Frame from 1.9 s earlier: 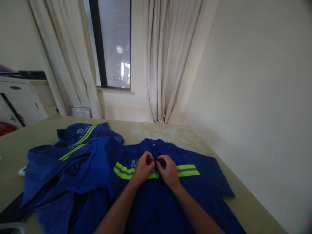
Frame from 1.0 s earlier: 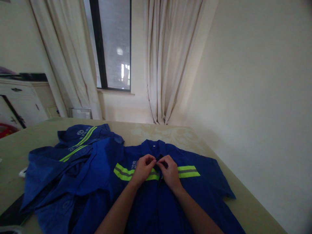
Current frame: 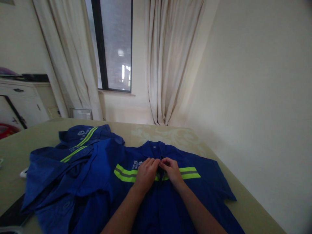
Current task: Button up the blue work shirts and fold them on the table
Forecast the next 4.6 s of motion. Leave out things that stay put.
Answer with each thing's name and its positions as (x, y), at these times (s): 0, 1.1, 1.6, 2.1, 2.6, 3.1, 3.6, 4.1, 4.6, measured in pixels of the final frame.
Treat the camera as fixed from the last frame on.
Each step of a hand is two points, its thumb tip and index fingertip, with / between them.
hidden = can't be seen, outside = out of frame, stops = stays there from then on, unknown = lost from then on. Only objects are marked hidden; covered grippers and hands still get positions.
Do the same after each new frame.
blue work shirt with wide reflective stripe: (159, 194) (157, 187) (156, 184) (158, 191) (157, 189) (157, 191) (157, 194) (156, 190) (157, 191)
left hand: (156, 165)/(160, 165) (147, 150)/(142, 143) (146, 154)/(147, 148) (98, 160)/(93, 155) unknown
right hand: (158, 161)/(160, 165) (162, 153)/(168, 145) (154, 157)/(154, 147) (165, 160)/(163, 154) (158, 175)/(160, 163) (159, 176)/(160, 163) (164, 171)/(165, 163) (214, 171)/(222, 170) (214, 160)/(215, 161)

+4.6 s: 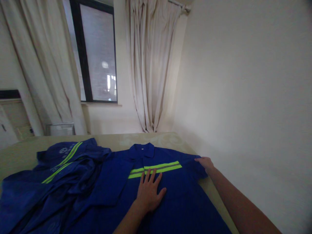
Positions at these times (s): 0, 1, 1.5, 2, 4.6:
blue work shirt with wide reflective stripe: (146, 194) (149, 199) (145, 194) (145, 187) (148, 191)
left hand: (166, 187)/(162, 172) (148, 174)/(150, 173) (107, 163)/(103, 159) (114, 155)/(114, 153) (71, 193)/(76, 195)
right hand: (193, 157)/(194, 158) (178, 178)/(178, 177) (166, 154)/(170, 152) (164, 153)/(162, 151) (208, 153)/(208, 151)

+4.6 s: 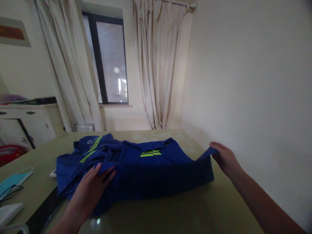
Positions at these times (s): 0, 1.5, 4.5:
blue work shirt with wide reflective stripe: (155, 170) (151, 170) (193, 154)
blue work shirt with narrow reflective stripe: (87, 164) (87, 164) (144, 179)
left hand: (101, 166)/(104, 168) (118, 153)/(112, 151) (105, 200)/(120, 187)
right hand: (210, 145)/(211, 143) (185, 145)/(185, 142) (171, 187)/(167, 172)

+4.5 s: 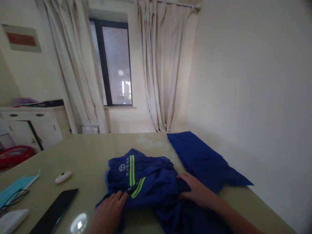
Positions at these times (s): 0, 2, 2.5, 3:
blue work shirt with narrow reflective stripe: (151, 187) (148, 179) (149, 183) (150, 186)
left hand: (111, 209)/(126, 194) (113, 215)/(115, 191) (104, 205)/(104, 208) (126, 222)/(128, 202)
right hand: (181, 197)/(175, 180) (168, 219)/(161, 188) (186, 200)/(178, 200) (181, 178)/(184, 176)

